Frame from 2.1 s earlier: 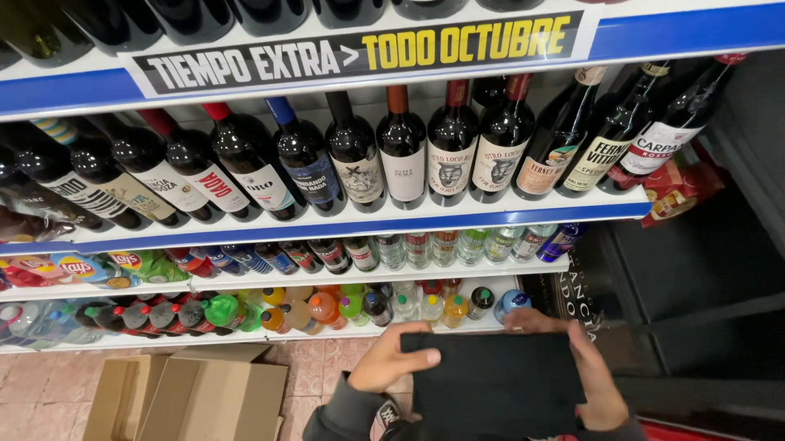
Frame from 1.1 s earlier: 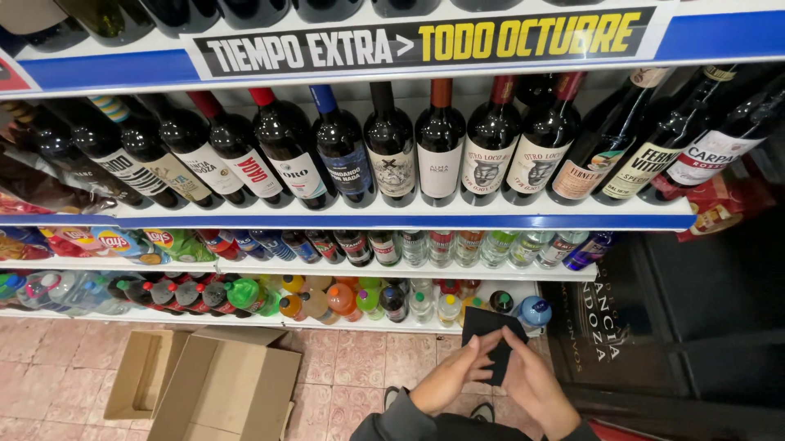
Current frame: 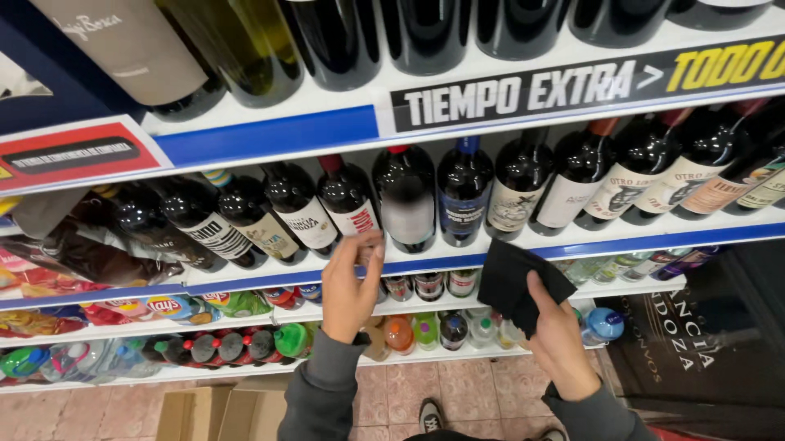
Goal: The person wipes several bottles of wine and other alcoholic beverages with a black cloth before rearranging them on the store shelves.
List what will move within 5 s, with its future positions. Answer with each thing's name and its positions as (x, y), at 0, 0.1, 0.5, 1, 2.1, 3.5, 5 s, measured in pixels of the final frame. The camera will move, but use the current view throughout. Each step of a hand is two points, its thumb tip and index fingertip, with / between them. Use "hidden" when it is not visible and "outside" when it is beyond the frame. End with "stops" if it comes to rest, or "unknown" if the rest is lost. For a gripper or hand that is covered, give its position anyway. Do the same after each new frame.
black cloth: (520, 284) (514, 259) (403, 221) (424, 263) (568, 400) outside outside
left hand: (380, 249)/(381, 234) (367, 215)/(363, 187) (409, 152)/(395, 136) (407, 149)/(397, 135) (525, 390)/(522, 384) (773, 287)/(755, 274) outside
right hand: (532, 281)/(528, 266) (520, 259)/(521, 243) (422, 242)/(394, 200) (434, 287)/(405, 256) (602, 377)/(578, 381) outside outside

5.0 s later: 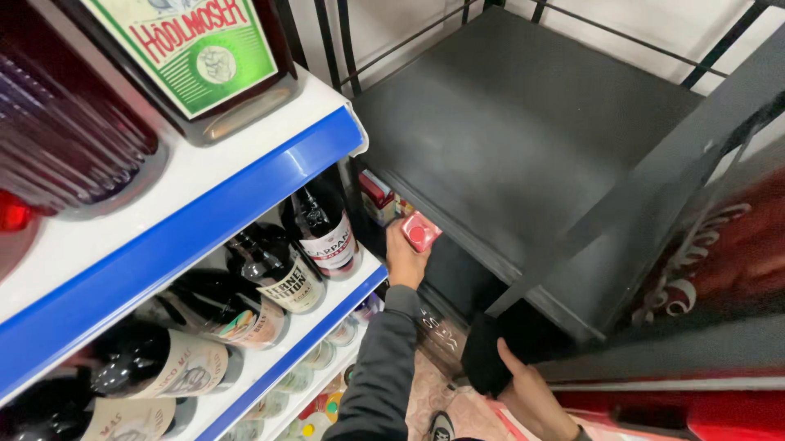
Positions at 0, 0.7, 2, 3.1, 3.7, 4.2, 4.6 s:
black cloth: (491, 353) (451, 388) (453, 439) outside (495, 428) outside outside
red Termidor wine carton: (418, 233) (431, 348) outside outside outside (413, 422) outside
left hand: (427, 242)/(408, 220) (464, 384)/(412, 330) outside/(434, 418) outside/(432, 421) outside/(426, 391) (405, 408)/(414, 391) (411, 434)/(422, 424)
right hand: (501, 340)/(479, 342) (460, 347)/(434, 359) (456, 437)/(405, 408) outside/(460, 401) (478, 434)/(465, 420) outside outside/(394, 439)

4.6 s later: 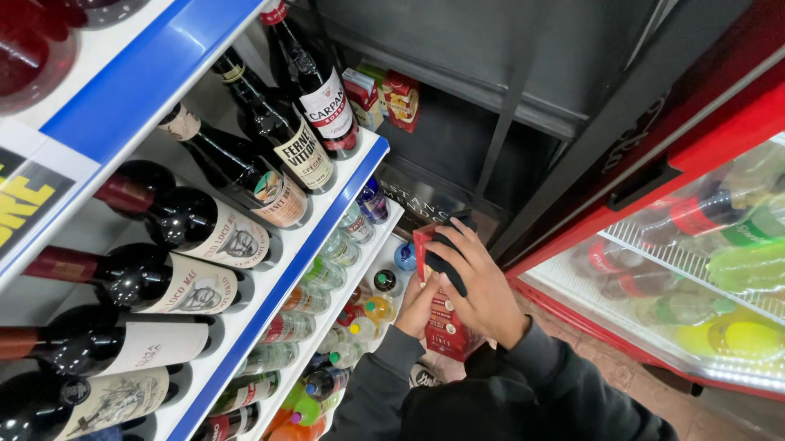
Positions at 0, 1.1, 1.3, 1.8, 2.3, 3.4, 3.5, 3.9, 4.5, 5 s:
black cloth: (449, 257) (430, 269) (435, 291) (478, 285) (476, 262) (500, 253) (503, 250) (510, 242) (512, 238) (506, 243)
red Termidor wine carton: (444, 300) (431, 269) (418, 259) (434, 269) (436, 241) (468, 146) (472, 148) (472, 148) (474, 150) (477, 144)
left hand: (440, 264)/(448, 259) (403, 243)/(433, 236) (390, 243)/(421, 233) (397, 243)/(434, 243) (448, 251)/(429, 208) (470, 168)/(466, 129) (472, 170)/(469, 132) (471, 166)/(469, 132) (468, 154)/(472, 130) (487, 162)/(468, 132)
right hand: (444, 277)/(425, 247) (431, 299)/(411, 266) (438, 317)/(425, 276) (463, 285)/(448, 277) (438, 282)/(448, 248) (495, 232)/(492, 256) (501, 229)/(499, 255) (504, 221)/(504, 249) (508, 217)/(506, 242) (500, 223)/(495, 241)

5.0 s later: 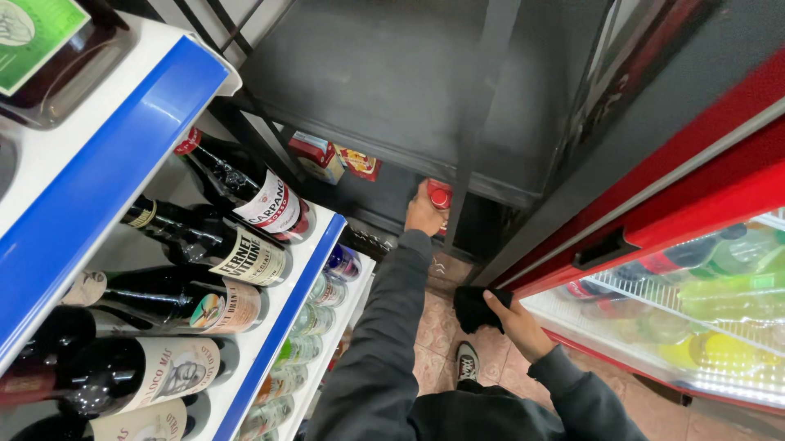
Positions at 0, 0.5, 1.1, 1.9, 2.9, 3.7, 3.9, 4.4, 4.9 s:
black cloth: (478, 309) (476, 304) (480, 286) (482, 292) (448, 266) (451, 276) (446, 263) (449, 264) (455, 280)
red Termidor wine carton: (359, 163) (359, 163) (355, 166) hidden (388, 216) (416, 281) (425, 291) (418, 273) (437, 324)
left hand: (451, 211)/(429, 181) (451, 211)/(431, 181) (371, 167)/(356, 167) (383, 152)/(369, 151) (409, 230)/(374, 214) (427, 317)/(405, 250) (444, 319)/(418, 261) (432, 290)/(407, 253) (451, 318)/(456, 271)
right hand: (470, 290)/(468, 306) (468, 289)/(468, 306) (487, 274)/(478, 297) (494, 274)/(478, 282) (463, 251)/(440, 252) (442, 251)/(422, 259) (437, 273)/(423, 268) (466, 265)/(436, 245) (452, 284)/(410, 263)

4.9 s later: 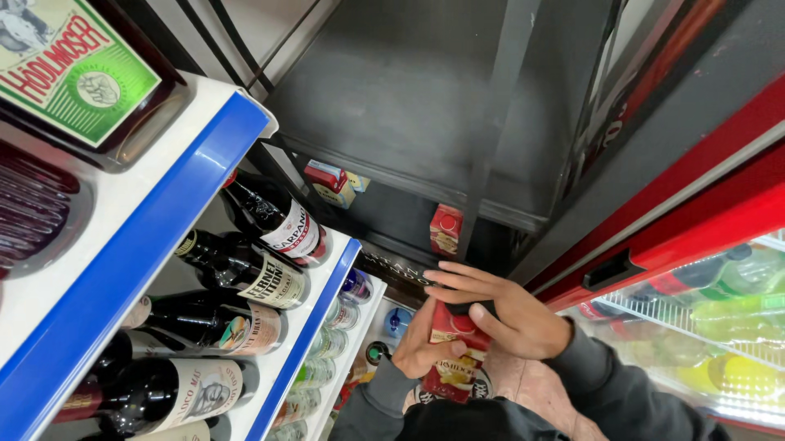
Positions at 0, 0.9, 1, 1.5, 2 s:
black cloth: (471, 306) (463, 319) (470, 321) (478, 296) (458, 329)
red Termidor wine carton: (456, 349) (427, 314) (432, 311) (443, 313) (412, 290)
left hand: (467, 343)/(470, 296) (421, 304)/(422, 282) (429, 301)/(415, 267) (417, 296)/(425, 269) (385, 279)/(394, 260)
right hand: (469, 310)/(427, 291) (483, 326)/(460, 282) (462, 337)/(463, 280) (470, 308)/(480, 254) (462, 395)/(422, 339)

